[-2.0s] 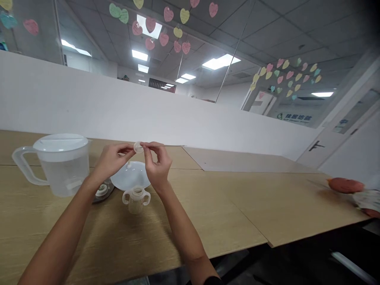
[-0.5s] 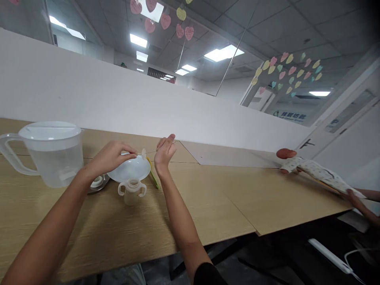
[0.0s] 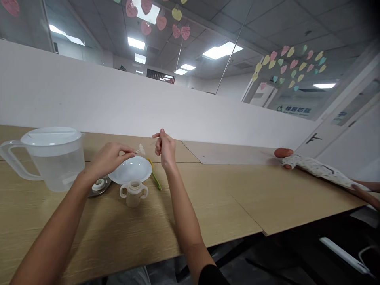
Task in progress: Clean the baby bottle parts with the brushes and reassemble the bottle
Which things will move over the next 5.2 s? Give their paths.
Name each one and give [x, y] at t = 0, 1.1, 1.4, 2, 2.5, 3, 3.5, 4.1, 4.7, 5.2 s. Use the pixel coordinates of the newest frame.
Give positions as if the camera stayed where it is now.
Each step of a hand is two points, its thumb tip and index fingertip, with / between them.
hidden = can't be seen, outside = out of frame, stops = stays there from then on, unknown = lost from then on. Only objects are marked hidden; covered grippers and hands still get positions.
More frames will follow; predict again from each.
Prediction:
clear silicone nipple: [141, 150] [139, 149] [141, 150] [127, 157] [122, 162] [124, 160] [119, 163] [125, 168] [129, 169] [123, 165]
thin wire cleaning brush: [151, 145] [150, 143] [148, 145] [134, 151] [133, 152] [139, 148] [158, 154] [144, 167] [145, 167] [142, 168]
left hand: [136, 153]/[137, 155] [134, 151]/[136, 152] [138, 153]/[140, 154] [127, 162]/[128, 162] [122, 164]/[123, 163] [122, 163]/[123, 163] [118, 163]/[120, 162] [123, 166]/[124, 163] [125, 170]/[129, 167] [126, 172]/[129, 173]
right hand: [165, 127]/[155, 139] [156, 135]/[159, 141] [148, 141]/[151, 146] [140, 144]/[140, 149] [144, 143]/[142, 149] [153, 140]/[153, 147] [161, 150]/[161, 153] [151, 168]/[150, 168] [153, 165]/[151, 164] [152, 166]/[148, 168]

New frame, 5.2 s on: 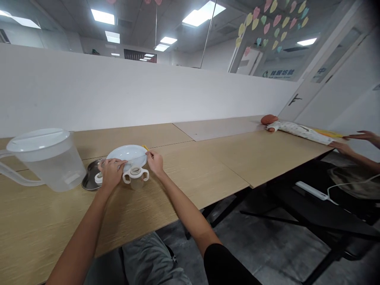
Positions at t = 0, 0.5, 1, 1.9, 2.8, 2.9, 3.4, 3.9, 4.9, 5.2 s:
clear silicone nipple: [120, 157] [112, 154] [126, 160] [103, 164] [113, 174] hidden hidden hidden [134, 166] [135, 166]
thin wire cleaning brush: [139, 157] [134, 158] [138, 157] [126, 161] hidden hidden hidden hidden hidden hidden
white bottle collar ring: [99, 178] [99, 178] [99, 178] hidden [119, 173] [121, 178] [119, 175] [121, 173] [132, 171] [133, 171]
left hand: [124, 162]/[127, 163] [117, 155]/[117, 156] [131, 158]/[131, 159] [103, 165]/[104, 161] [111, 177]/[108, 173] [118, 181]/[116, 177] [112, 168]/[113, 168] [113, 174]/[113, 168] [134, 180]/[126, 168] [133, 181]/[128, 172]
right hand: [148, 152]/[145, 155] [143, 152]/[140, 155] [146, 152]/[140, 155] [132, 168]/[131, 163] [121, 187]/[122, 167] [116, 191]/[117, 172] [111, 183]/[115, 170] [118, 179]/[122, 168] [136, 166]/[134, 165] [135, 167]/[134, 165]

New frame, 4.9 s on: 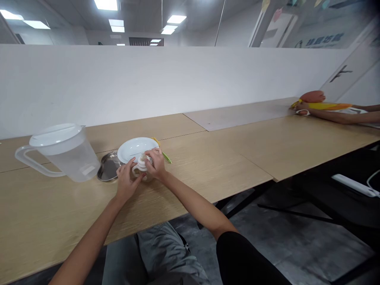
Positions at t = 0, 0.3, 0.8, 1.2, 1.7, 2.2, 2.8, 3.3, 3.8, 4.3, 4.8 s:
left hand: [144, 172]/[136, 160] [143, 173]/[138, 164] [141, 174]/[137, 164] [137, 175]/[134, 160] [144, 173]/[137, 160] [144, 173]/[134, 158] [144, 173]/[131, 159] [143, 173]/[134, 159] [138, 173]/[130, 158] [120, 165]/[116, 158] [127, 168]/[118, 158]
right hand: [145, 159]/[143, 157] [144, 160]/[143, 157] [140, 169]/[140, 165] [133, 178]/[130, 176] [141, 163]/[136, 148] [134, 167]/[137, 152] [136, 167]/[138, 158] [134, 166]/[140, 161] [135, 164]/[138, 154] stops

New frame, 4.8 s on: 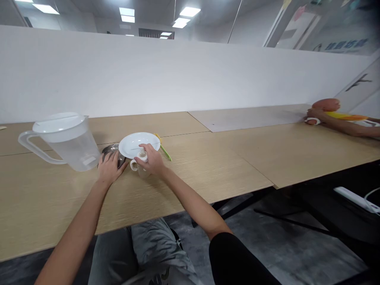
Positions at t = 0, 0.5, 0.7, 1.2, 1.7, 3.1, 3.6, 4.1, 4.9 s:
clear dome bottle cap: [115, 150] [115, 150] [115, 150] [115, 150] [115, 150] [111, 147] [149, 149] [141, 153] [142, 155]
left hand: [126, 161]/[119, 150] [128, 163]/[123, 155] [129, 161]/[122, 155] [127, 156]/[118, 149] [123, 155]/[118, 149] [110, 152]/[105, 145] [141, 168]/[131, 150] [142, 165]/[134, 149] [142, 165]/[138, 152]
right hand: [134, 158]/[138, 146] [135, 158]/[138, 146] [135, 158]/[137, 148] [134, 158]/[138, 149] [134, 158]/[137, 150] [131, 163]/[141, 141] [141, 159]/[146, 142] [139, 157]/[140, 144] [137, 156]/[141, 150]

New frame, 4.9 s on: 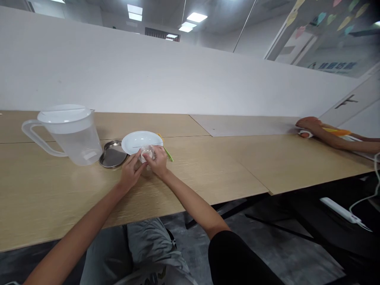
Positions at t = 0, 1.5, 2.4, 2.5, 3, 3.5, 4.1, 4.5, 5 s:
clear dome bottle cap: [147, 153] [152, 151] [164, 139] [163, 139] [155, 145] [155, 145] [152, 146] stops
right hand: [142, 154]/[145, 148] [141, 156]/[146, 142] [156, 142]/[165, 129] [156, 142]/[165, 128] [154, 146]/[151, 141] [156, 145]/[154, 135] [156, 150]/[150, 146] [154, 144]/[151, 148] [141, 155]/[146, 152]

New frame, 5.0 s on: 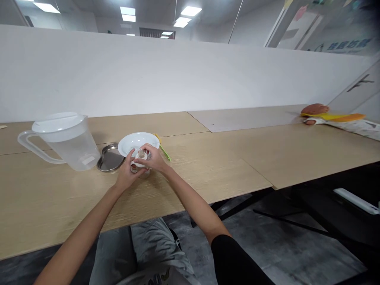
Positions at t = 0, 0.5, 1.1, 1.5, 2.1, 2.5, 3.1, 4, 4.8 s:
clear silicone nipple: [141, 154] [142, 155] [139, 153] [144, 145] [162, 133] [161, 134] [152, 141] [150, 149] [150, 147]
white bottle collar ring: [141, 158] [142, 157] [140, 156] [144, 147] [156, 134] [156, 136] [152, 142] [149, 150] [150, 149]
right hand: [134, 158]/[140, 155] [140, 164]/[138, 154] [138, 161]/[137, 148] [143, 154]/[142, 142] [156, 139]/[158, 130] [153, 140]/[159, 132] [147, 147]/[152, 137] [149, 141]/[150, 141] [150, 141]/[153, 150]

